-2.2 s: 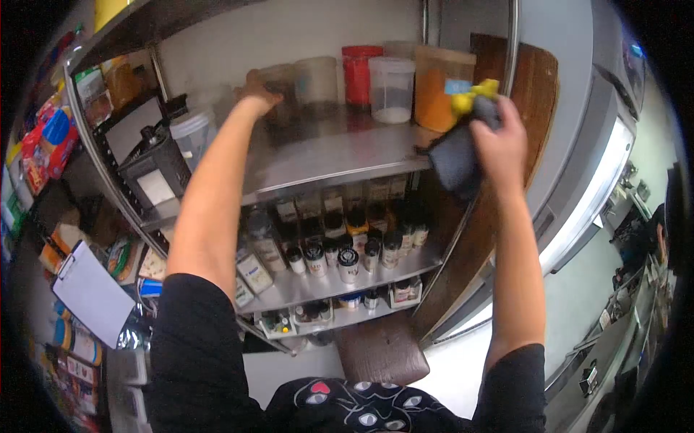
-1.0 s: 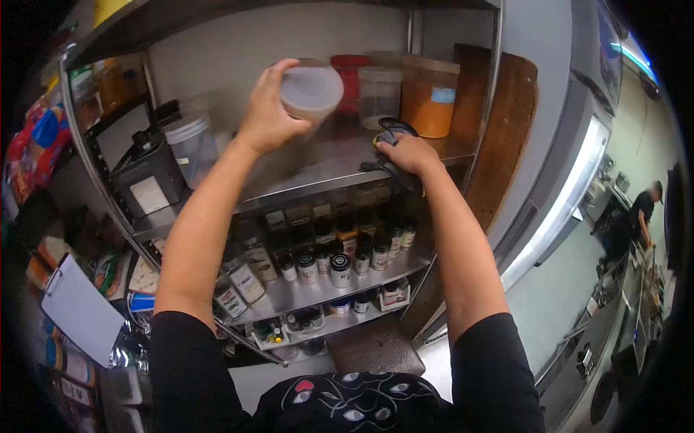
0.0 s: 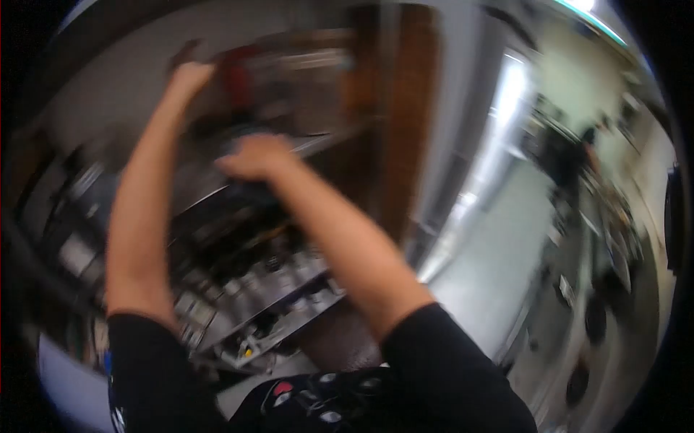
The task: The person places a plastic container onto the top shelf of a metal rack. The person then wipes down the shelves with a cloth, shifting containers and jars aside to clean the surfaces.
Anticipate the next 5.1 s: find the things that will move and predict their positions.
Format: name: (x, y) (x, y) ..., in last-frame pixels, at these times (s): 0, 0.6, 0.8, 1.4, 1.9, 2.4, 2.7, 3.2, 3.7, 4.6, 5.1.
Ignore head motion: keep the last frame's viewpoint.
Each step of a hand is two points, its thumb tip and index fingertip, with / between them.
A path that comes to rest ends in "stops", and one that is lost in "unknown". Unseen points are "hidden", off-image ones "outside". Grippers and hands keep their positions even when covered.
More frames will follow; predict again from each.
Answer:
grey and yellow cloth: (247, 168) (245, 164) (247, 168) (237, 146) (195, 163) (221, 176) (226, 137) (212, 210) (454, 333) (492, 413) (492, 432)
clear lidded plastic container with dark contents: (202, 95) (203, 102) (183, 95) (86, 211) (93, 208) (94, 207) (93, 210) (110, 176) hidden hidden hidden
left hand: (222, 57)/(200, 59) (213, 86)/(184, 79) (192, 81)/(161, 71) (91, 203)/(52, 189) (99, 205)/(58, 189) (100, 201)/(62, 185) (100, 203)/(62, 186) (117, 173)/(76, 154) (199, 87)/(181, 74) (545, 264)/(560, 264) unknown
right hand: (223, 167)/(245, 161) (228, 158)/(245, 144) (230, 158)/(247, 139) (209, 148)/(226, 129) (154, 165)/(157, 157) (201, 179)/(213, 164) (199, 141)/(214, 135) (223, 210)/(192, 192) (455, 339)/(454, 321) (498, 408)/(503, 405) outside

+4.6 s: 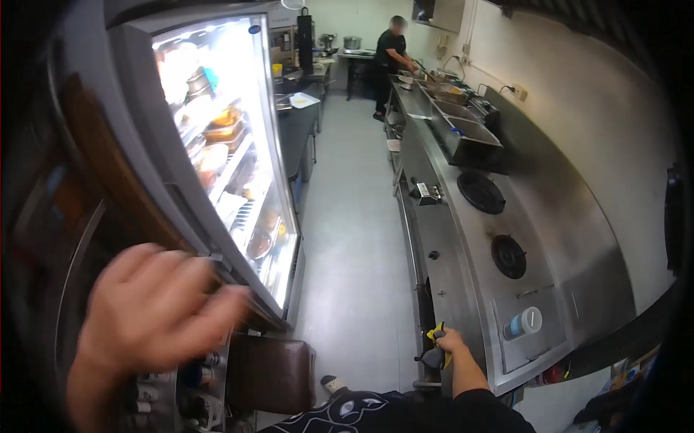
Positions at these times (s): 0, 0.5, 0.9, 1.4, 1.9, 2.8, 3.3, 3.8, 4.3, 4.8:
grey and yellow cloth: (436, 346) (452, 362) (466, 375) (491, 291) (478, 253) (419, 162) (401, 121) (395, 104) (404, 100) (414, 104)
right hand: (437, 340)/(440, 332) (455, 389)/(458, 380) (470, 373)/(472, 361) (497, 291)/(500, 280) (483, 251)/(485, 243) (422, 161)/(423, 158) (404, 121)/(405, 118) (398, 103)/(400, 102) (406, 99)/(411, 98) (409, 101)/(415, 102)

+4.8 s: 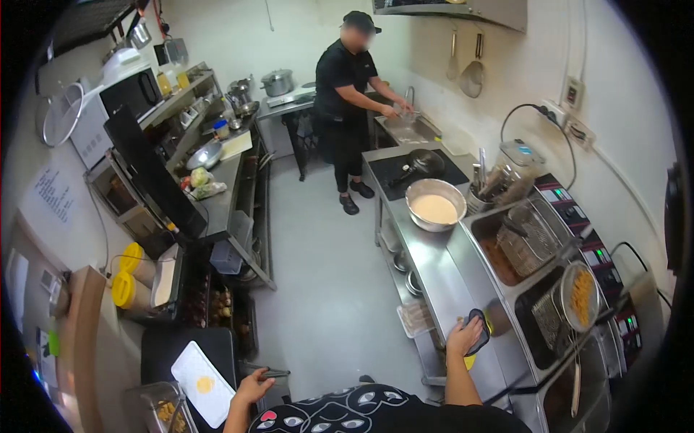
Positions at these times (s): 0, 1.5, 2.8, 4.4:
grey and yellow cloth: (476, 333) (454, 304) (455, 305) hidden
left hand: (273, 381)/(264, 370) (284, 240)/(283, 240) (262, 276)/(260, 276) unknown
right hand: (461, 322)/(477, 317) (455, 286)/(466, 293) (456, 289)/(467, 294) unknown

